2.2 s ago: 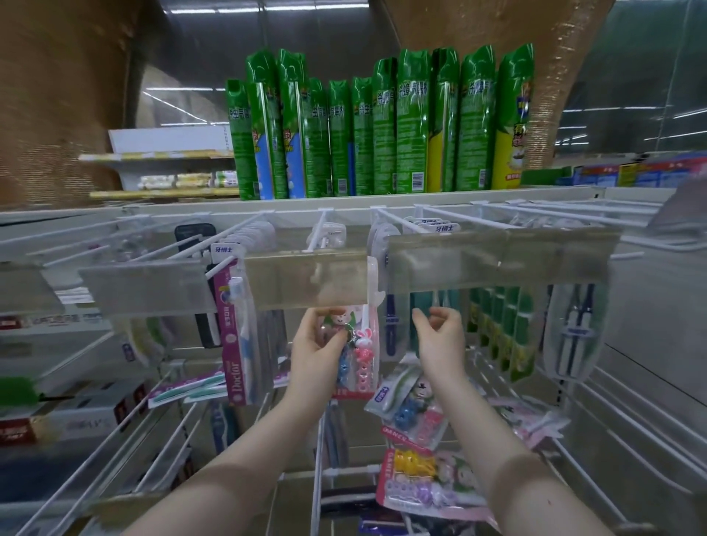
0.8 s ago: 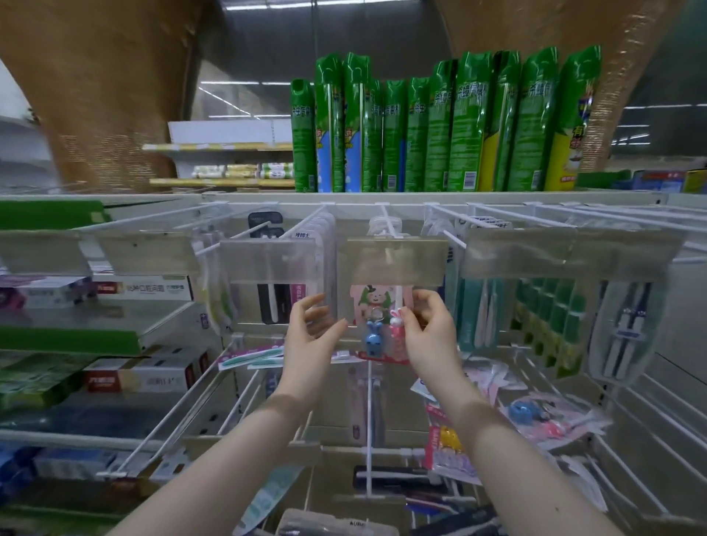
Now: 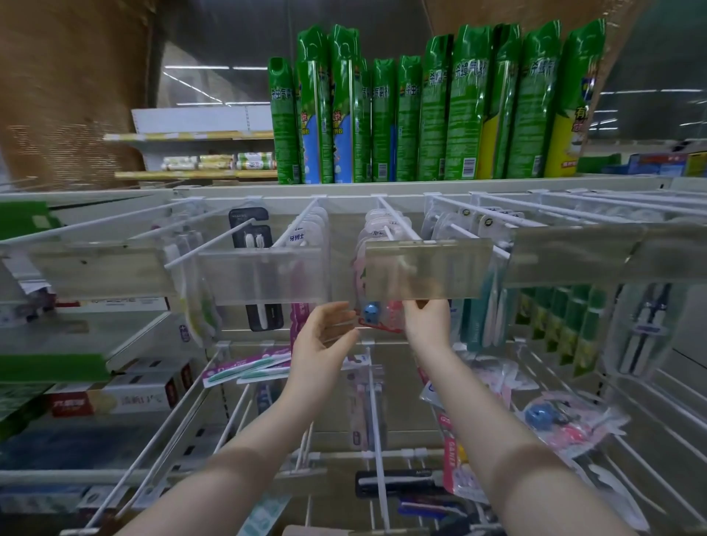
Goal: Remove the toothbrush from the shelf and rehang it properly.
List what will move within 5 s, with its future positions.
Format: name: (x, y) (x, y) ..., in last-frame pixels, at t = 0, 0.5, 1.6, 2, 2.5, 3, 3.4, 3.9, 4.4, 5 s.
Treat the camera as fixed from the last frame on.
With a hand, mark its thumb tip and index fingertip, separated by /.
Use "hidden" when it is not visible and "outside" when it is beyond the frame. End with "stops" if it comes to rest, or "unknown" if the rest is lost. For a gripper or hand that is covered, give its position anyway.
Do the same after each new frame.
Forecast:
pink kids' toothbrush pack with yellow bunny: (466, 464) (466, 464) (507, 454) (522, 447) (505, 405) (479, 381) (478, 389) (483, 406) (360, 372) (330, 344)
pink kids' toothbrush pack with blue bunny: (567, 422) (567, 422) (567, 422) (567, 422) (567, 422) (569, 425) (578, 428) (600, 440) (450, 399) (426, 351)
left hand: (357, 328)/(352, 304) (389, 354)/(388, 331) (561, 491)/(525, 438) (584, 500)/(536, 434) (576, 460)/(500, 404) (515, 396)/(459, 376) (500, 392)/(471, 384) (497, 410)/(476, 406) (359, 377)/(345, 382) (324, 347)/(309, 366)
right hand: (403, 285)/(408, 282) (426, 327)/(434, 312) (569, 456)/(580, 440) (602, 443)/(589, 428) (610, 407)/(607, 415) (575, 420)/(580, 394) (586, 441)/(573, 412) (596, 447)/(610, 428) (454, 397)/(480, 392) (427, 350)/(469, 313)

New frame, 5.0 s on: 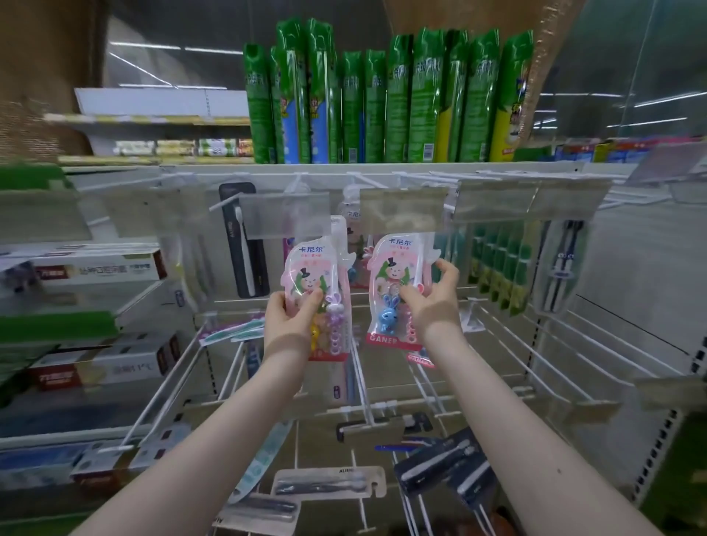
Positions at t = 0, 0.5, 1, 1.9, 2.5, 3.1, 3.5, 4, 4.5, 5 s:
pink kids' toothbrush pack with yellow bunny: (318, 294) (324, 277) (324, 276) (333, 271) (367, 291) (396, 270) (378, 264) (364, 256) (363, 255) (358, 254)
pink kids' toothbrush pack with blue bunny: (399, 285) (399, 254) (386, 258) (376, 253) (369, 253) (360, 253) (360, 253) hidden hidden hidden
left hand: (320, 285)/(308, 300) (326, 272)/(317, 278) (327, 273)/(316, 273) (340, 266)/(325, 265) (371, 289)/(361, 286) (355, 274)/(348, 274) (335, 278)/(330, 276) (339, 277)/(331, 268) (346, 277)/(337, 269) (398, 310)/(389, 303)
right hand: (400, 285)/(430, 258) (399, 260)/(426, 225) (383, 263)/(403, 226) (369, 249)/(387, 239) (388, 282)/(384, 276) (417, 261)/(412, 255) (396, 247)/(393, 248) (379, 242)/(378, 236) (383, 245)/(386, 243) (426, 290)/(428, 286)

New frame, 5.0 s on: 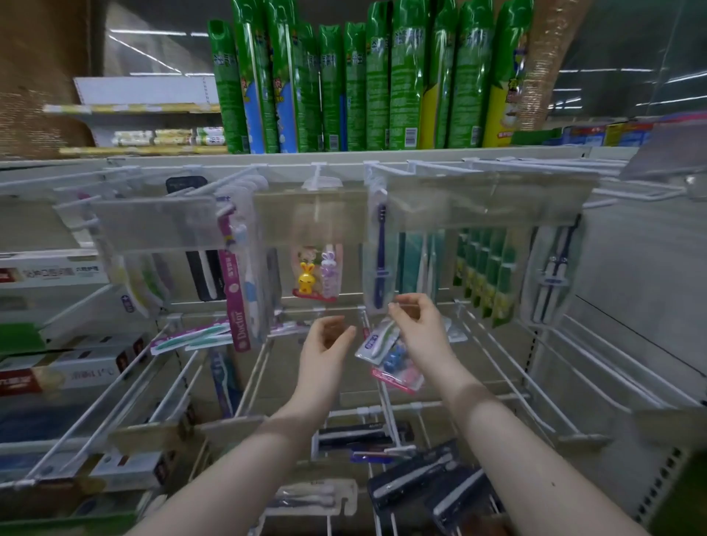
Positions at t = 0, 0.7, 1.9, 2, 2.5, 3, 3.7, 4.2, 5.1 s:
pink kids' toothbrush pack with blue bunny: (402, 360) (408, 350) (441, 376) (444, 380) (446, 399) (331, 459) (337, 367) (356, 289) (328, 273)
green and white toothbrush in clear pack: (383, 338) (388, 326) (416, 358) (417, 361) (399, 374) (282, 400) (249, 342) (263, 272) (254, 262)
left hand: (354, 326)/(347, 317) (390, 333)/(366, 327) (403, 377)/(392, 390) (402, 375)/(388, 389) (378, 406)/(370, 414) outside/(270, 454) (256, 445)/(256, 400) (293, 335)/(279, 308) (273, 327)/(272, 309)
right hand: (390, 303)/(393, 297) (414, 350)/(438, 338) (440, 373)/(453, 366) (445, 383)/(456, 374) (449, 419)/(461, 388) (305, 443)/(319, 430) (334, 358)/(342, 349) (364, 275)/(360, 275) (330, 263)/(326, 254)

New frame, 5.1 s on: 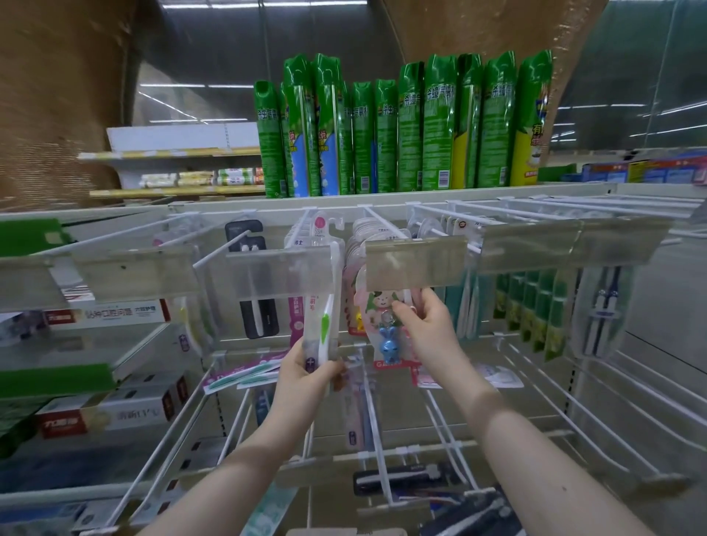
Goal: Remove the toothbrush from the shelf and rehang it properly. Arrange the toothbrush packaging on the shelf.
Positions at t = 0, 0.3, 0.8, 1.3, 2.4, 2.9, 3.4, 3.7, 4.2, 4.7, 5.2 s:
pink kids' toothbrush pack with blue bunny: (392, 309) (387, 307) (380, 301) (370, 300) stops
green and white toothbrush in clear pack: (323, 301) (322, 297) (333, 291) (339, 309) (336, 400) (290, 483) (187, 494) (86, 494) (98, 441) (145, 381) (158, 337)
left hand: (342, 364)/(342, 346) (342, 360)/(341, 344) (356, 342)/(352, 322) (358, 360)/(353, 335) (275, 428)/(281, 432) (237, 498)/(243, 499) (123, 510)/(124, 520) (16, 488)/(22, 497) (54, 426)/(42, 437) (114, 366)/(103, 374) (131, 315)/(133, 315)
right hand: (393, 301)/(391, 291) (395, 294)/(398, 286) (389, 288)/(398, 284) (382, 302)/(383, 295) (333, 395)/(325, 392) (286, 478)/(280, 498) (164, 503)/(162, 490) (51, 500)/(50, 487) (55, 441)/(71, 429) (119, 375)/(128, 368) (134, 330)/(137, 324)

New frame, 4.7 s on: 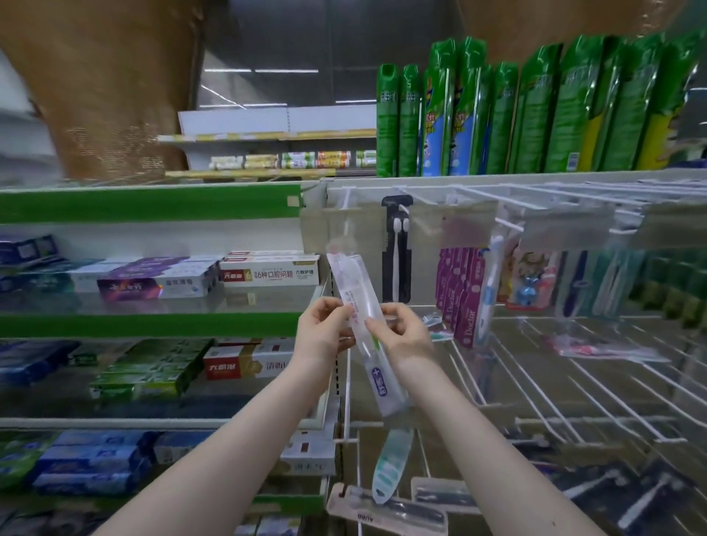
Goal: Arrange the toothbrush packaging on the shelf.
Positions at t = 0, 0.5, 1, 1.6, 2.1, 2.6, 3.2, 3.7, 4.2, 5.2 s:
green and white toothbrush in clear pack: (367, 323) (355, 292) (351, 279) (349, 269) (342, 274) (349, 274) stops
purple Doctor toothbrush pack: (439, 335) (439, 335) (439, 335) (439, 335) (439, 335) (439, 335) (439, 335) (428, 336) (458, 358) (631, 476)
purple Doctor toothbrush pack: (430, 322) (430, 322) (430, 322) (430, 322) (430, 322) (430, 322) (412, 324) (411, 326) (409, 342) (486, 448)
left hand: (353, 307)/(351, 312) (339, 269)/(343, 269) (341, 261)/(346, 263) (335, 252)/(339, 260) (343, 264)/(329, 271) (406, 326)/(400, 324) (390, 344)/(390, 316) (378, 348)/(392, 323) (389, 361)/(392, 338) (514, 493)/(463, 466)
right hand: (365, 313)/(368, 309) (350, 281)/(352, 276) (351, 271)/(355, 266) (391, 289)/(395, 281) (411, 313)/(411, 308) (448, 349)/(445, 346) (430, 329)/(430, 336) (415, 334)/(418, 333) (434, 360)/(436, 352) (592, 475)/(574, 454)

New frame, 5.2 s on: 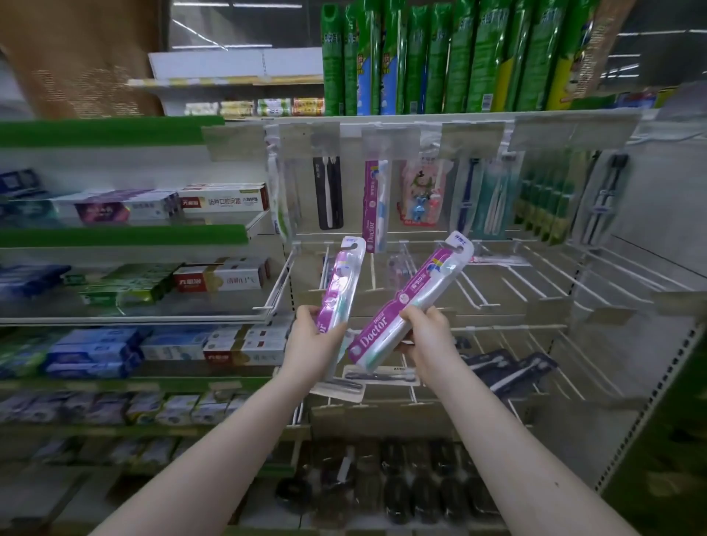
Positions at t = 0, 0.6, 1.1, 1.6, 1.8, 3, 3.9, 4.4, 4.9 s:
purple Doctor toothbrush pack: (412, 301) (339, 336) (374, 301) (401, 230) (402, 215) (378, 196) (369, 175) stops
purple Doctor toothbrush pack: (338, 296) (316, 334) (341, 301) (346, 236) (345, 224) (347, 213) (371, 244) (413, 235) (403, 222)
left hand: (350, 321)/(326, 310) (305, 361)/(293, 350) (326, 310)/(324, 310) (350, 239)/(346, 224) (354, 227)/(351, 212) (346, 211)/(345, 197) (367, 241)/(367, 232) (363, 234)/(362, 226) (352, 231)/(350, 222)
right hand: (402, 309)/(399, 302) (337, 322)/(342, 319) (376, 289)/(384, 280) (396, 227)/(399, 220) (397, 214)/(399, 206) (379, 205)/(407, 185) (373, 226)/(372, 220) (406, 213)/(408, 205) (396, 199)/(403, 189)

